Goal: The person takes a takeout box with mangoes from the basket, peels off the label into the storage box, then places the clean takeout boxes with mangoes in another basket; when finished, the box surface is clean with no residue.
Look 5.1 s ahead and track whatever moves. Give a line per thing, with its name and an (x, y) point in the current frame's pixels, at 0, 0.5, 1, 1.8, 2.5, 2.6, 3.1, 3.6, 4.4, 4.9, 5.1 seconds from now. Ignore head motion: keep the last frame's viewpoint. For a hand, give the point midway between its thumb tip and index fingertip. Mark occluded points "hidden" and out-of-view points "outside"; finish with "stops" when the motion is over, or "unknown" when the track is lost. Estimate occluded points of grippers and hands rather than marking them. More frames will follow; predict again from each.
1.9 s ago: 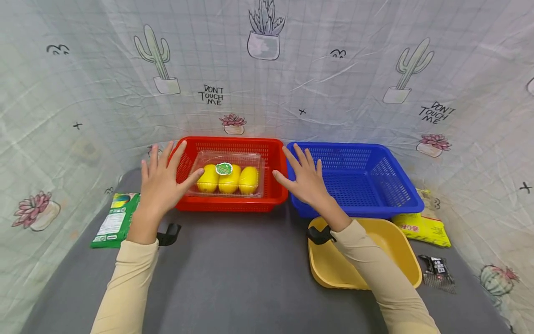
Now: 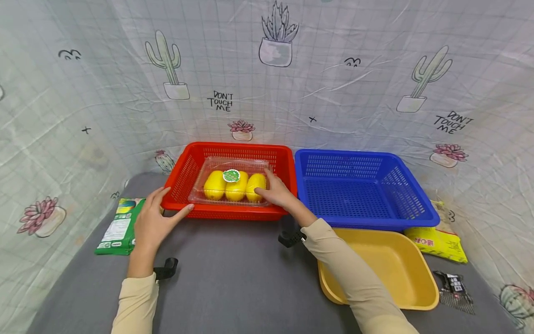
round green and white label: (231, 175) (231, 176) (231, 176) (227, 175) (227, 172) (228, 169) (229, 166) stops
right hand: (258, 178) (259, 179) (259, 178) (259, 177) (259, 175) (260, 174) (263, 171) (267, 170) (270, 167) stops

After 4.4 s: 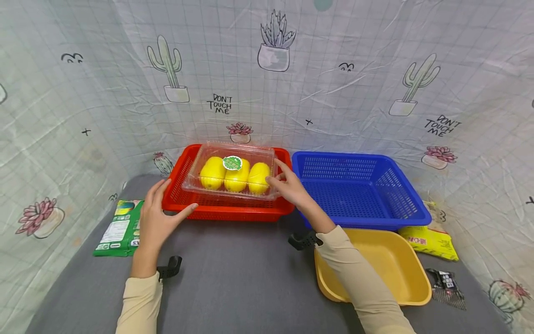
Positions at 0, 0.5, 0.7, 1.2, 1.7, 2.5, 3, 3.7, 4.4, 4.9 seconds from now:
clear takeout box with three mangoes: (234, 172) (232, 173) (231, 174) (231, 174) (229, 183) (230, 197) (229, 211) (229, 228) (231, 242) (235, 251)
round green and white label: (232, 162) (232, 164) (230, 164) (231, 166) (228, 173) (229, 188) (228, 202) (228, 217) (231, 232) (234, 241)
left hand: (179, 192) (187, 187) (188, 187) (187, 188) (184, 200) (179, 221) (179, 238) (174, 256) (176, 268) (180, 277)
right hand: (268, 168) (270, 169) (270, 169) (272, 172) (273, 179) (276, 195) (278, 211) (278, 224) (281, 241) (281, 249)

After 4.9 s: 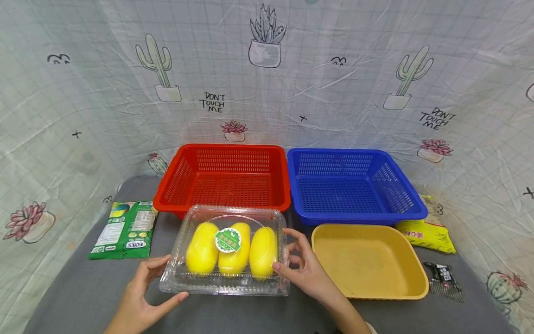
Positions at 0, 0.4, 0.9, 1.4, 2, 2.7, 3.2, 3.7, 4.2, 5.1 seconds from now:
clear takeout box with three mangoes: (229, 250) (233, 256) (234, 260) (234, 254) stops
left hand: (174, 279) (181, 282) (186, 285) (189, 280) (189, 278) (183, 256) (195, 242) (201, 240) stops
right hand: (276, 248) (277, 252) (274, 253) (273, 250) (272, 246) (278, 238) (271, 232) (245, 240) (234, 236) (232, 238)

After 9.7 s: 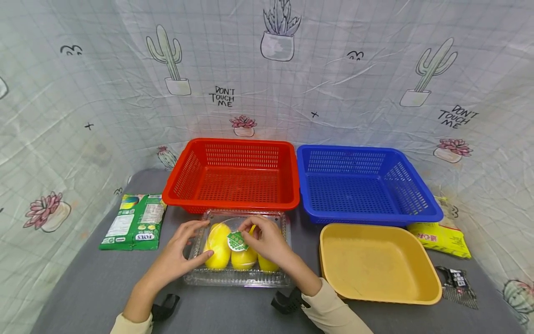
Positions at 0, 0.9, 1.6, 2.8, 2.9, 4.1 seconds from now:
round green and white label: (238, 241) (245, 245) (264, 241) (312, 237) (318, 237) (366, 255)
right hand: (239, 234) (248, 237) (265, 231) (314, 228) (320, 229) (366, 246)

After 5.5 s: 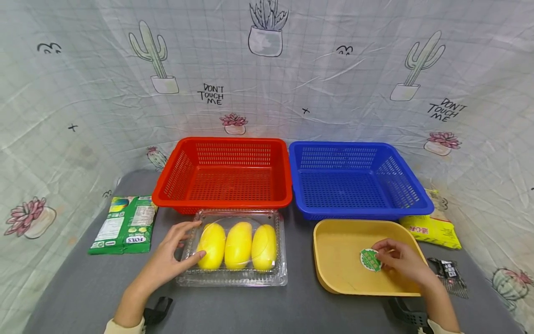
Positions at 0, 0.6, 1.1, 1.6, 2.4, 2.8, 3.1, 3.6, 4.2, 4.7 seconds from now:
clear takeout box with three mangoes: (235, 248) (236, 248) (235, 247) (235, 247) (235, 247) (235, 248) (236, 250) (239, 255) (242, 262) (247, 251)
right hand: (375, 255) (378, 250) (379, 248) (382, 247) (392, 222) (390, 215) (390, 211) stops

